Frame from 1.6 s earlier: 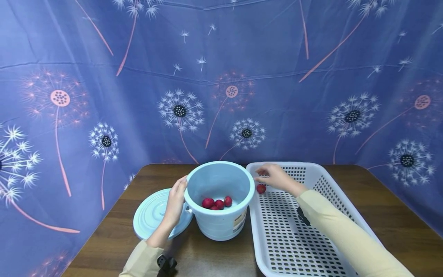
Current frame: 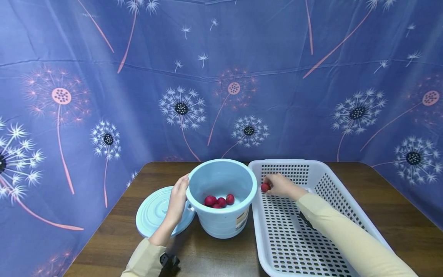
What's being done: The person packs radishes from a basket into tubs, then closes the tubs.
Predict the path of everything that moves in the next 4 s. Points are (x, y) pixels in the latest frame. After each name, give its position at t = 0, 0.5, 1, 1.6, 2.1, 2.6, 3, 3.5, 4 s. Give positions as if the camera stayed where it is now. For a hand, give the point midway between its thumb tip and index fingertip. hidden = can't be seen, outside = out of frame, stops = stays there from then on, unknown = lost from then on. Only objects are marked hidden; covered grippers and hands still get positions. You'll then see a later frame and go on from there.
small red radish: (265, 187) (266, 189) (267, 188) (267, 190) (266, 182) (263, 172) (262, 162) (253, 154) (238, 155)
right hand: (270, 191) (270, 192) (268, 192) (270, 194) (270, 186) (268, 175) (265, 165) (255, 156) (240, 157)

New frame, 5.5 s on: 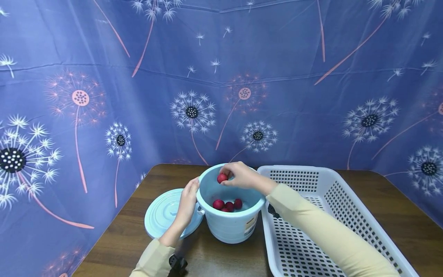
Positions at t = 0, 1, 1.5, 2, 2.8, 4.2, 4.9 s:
small red radish: (223, 178) (226, 190) (228, 199) stops
left hand: (203, 180) (202, 180) (202, 180) (202, 180) (201, 180) (161, 189) (147, 195)
right hand: (224, 181) (229, 192) (230, 191) (229, 192) (227, 183) (196, 182) (175, 202)

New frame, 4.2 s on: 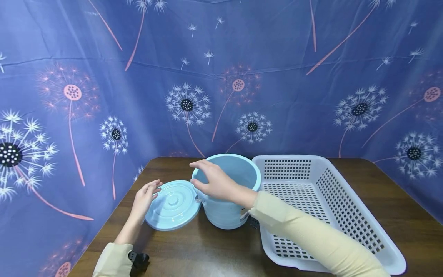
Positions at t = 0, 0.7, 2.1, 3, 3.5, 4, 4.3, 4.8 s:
round light blue tub lid: (172, 205) (172, 205) (172, 205) (168, 205) (164, 206) (166, 206) (162, 205) (158, 201)
left hand: (158, 182) (144, 188) (149, 194) (145, 195) (141, 197) (145, 197) (143, 196) (136, 196)
right hand: (193, 174) (173, 193) (187, 214) (183, 206) (182, 210) (185, 207) (183, 203) (179, 200)

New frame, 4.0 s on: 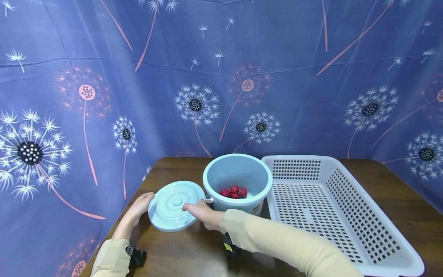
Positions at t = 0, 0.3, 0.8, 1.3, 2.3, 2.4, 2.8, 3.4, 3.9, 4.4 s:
round light blue tub lid: (176, 205) (173, 205) (169, 201) (160, 194) (164, 174) (167, 172) (179, 167) (204, 164) (227, 167) (237, 173)
left hand: (155, 197) (152, 195) (146, 196) (136, 193) (134, 174) (136, 173) (147, 169) (170, 165) (192, 166) (202, 172)
right hand: (195, 207) (193, 203) (190, 200) (180, 193) (187, 169) (190, 166) (204, 160) (234, 154) (259, 157) (269, 163)

